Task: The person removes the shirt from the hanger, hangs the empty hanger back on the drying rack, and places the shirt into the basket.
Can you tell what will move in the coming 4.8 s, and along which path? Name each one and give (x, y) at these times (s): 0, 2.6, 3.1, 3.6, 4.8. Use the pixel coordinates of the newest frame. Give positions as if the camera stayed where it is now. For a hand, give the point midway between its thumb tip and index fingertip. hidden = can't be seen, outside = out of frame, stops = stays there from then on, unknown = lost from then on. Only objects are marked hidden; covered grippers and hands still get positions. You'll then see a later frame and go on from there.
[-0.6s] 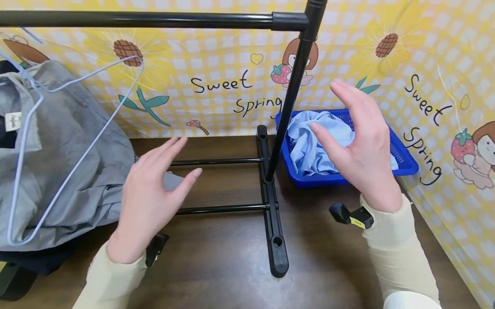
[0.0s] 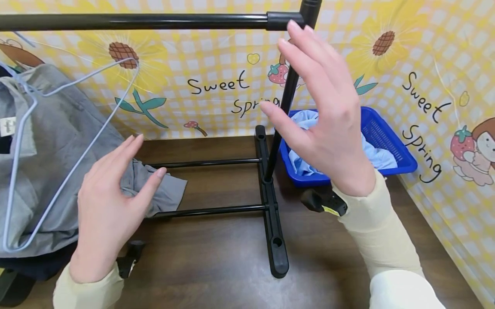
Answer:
gray shirt: (58, 159) hidden hidden (80, 173) (172, 183)
light blue wire hanger: hidden hidden hidden outside (149, 159)
right hand: (263, 77) (196, 17) (198, 17) (198, 21) (197, 24)

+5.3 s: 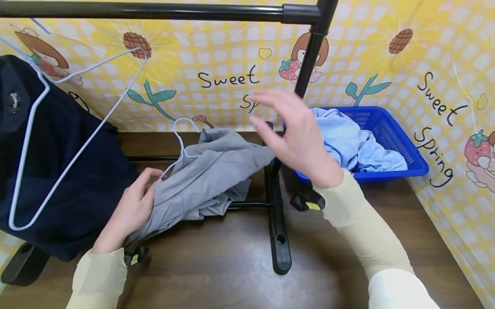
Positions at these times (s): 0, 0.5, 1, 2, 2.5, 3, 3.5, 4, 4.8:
gray shirt: (205, 179) (216, 204) (267, 224) (257, 211) (260, 210) (259, 212) (265, 208) stops
light blue wire hanger: (183, 156) (200, 174) (245, 185) (259, 170) (263, 165) (265, 164) (271, 167) (287, 162) (300, 158)
left hand: (155, 177) (166, 193) (195, 203) (212, 178) (210, 177) (205, 183) (217, 187) (213, 185) (210, 189)
right hand: (242, 109) (251, 184) (319, 221) (279, 185) (277, 176) (280, 174) (272, 168) (286, 160) (301, 152)

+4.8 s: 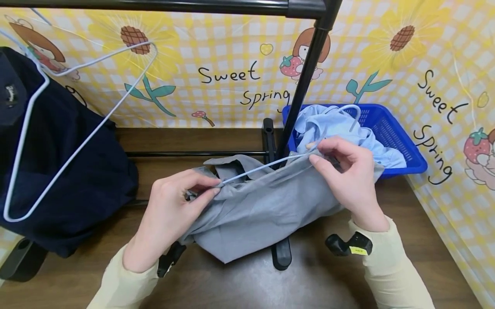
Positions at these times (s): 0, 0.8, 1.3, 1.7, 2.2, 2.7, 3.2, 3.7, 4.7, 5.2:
gray shirt: (267, 204) (266, 206) (266, 205) (266, 206) (259, 208) (255, 219) (251, 226) stops
light blue wire hanger: (302, 156) (305, 154) (308, 151) (312, 143) (298, 146) (263, 157) (243, 169) (221, 168) (165, 162) (130, 165)
left hand: (211, 187) (213, 182) (205, 182) (204, 188) (196, 165) (217, 165) (230, 167) (210, 162) (146, 152) (107, 160)
right hand: (303, 150) (315, 143) (321, 139) (325, 137) (303, 139) (263, 147) (242, 157) (241, 162) (244, 165) (242, 146)

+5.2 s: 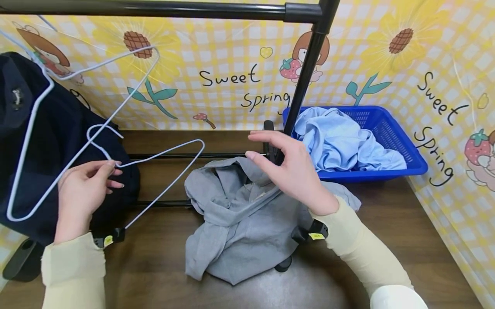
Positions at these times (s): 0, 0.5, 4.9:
light blue wire hanger: (131, 167) (95, 173) (20, 99)
left hand: (109, 162) (79, 167) (112, 126)
right hand: (241, 147) (242, 103) (212, 9)

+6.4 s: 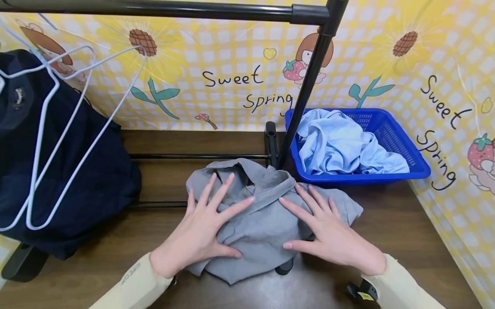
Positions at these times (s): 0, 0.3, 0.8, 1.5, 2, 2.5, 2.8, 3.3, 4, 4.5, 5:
gray shirt: (259, 220) (255, 211) (253, 205) (252, 206) (271, 184) (390, 107) (397, 100) (356, 136) (343, 138) stops
left hand: (239, 225) (233, 201) (237, 201) (236, 201) (250, 180) (337, 139) (358, 117) (330, 136) (324, 154) (327, 147) (314, 154)
right hand: (275, 219) (267, 209) (257, 201) (263, 203) (285, 184) (403, 147) (415, 114) (361, 135) (333, 144) (332, 143) (335, 140)

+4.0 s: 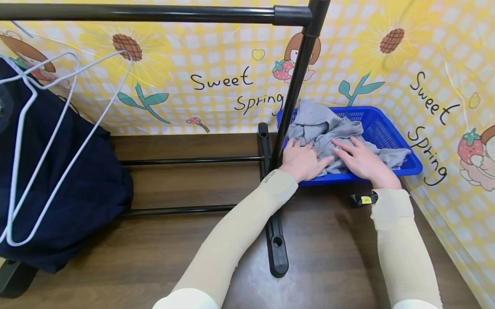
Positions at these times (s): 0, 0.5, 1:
left hand: (317, 155) (319, 148) (304, 158)

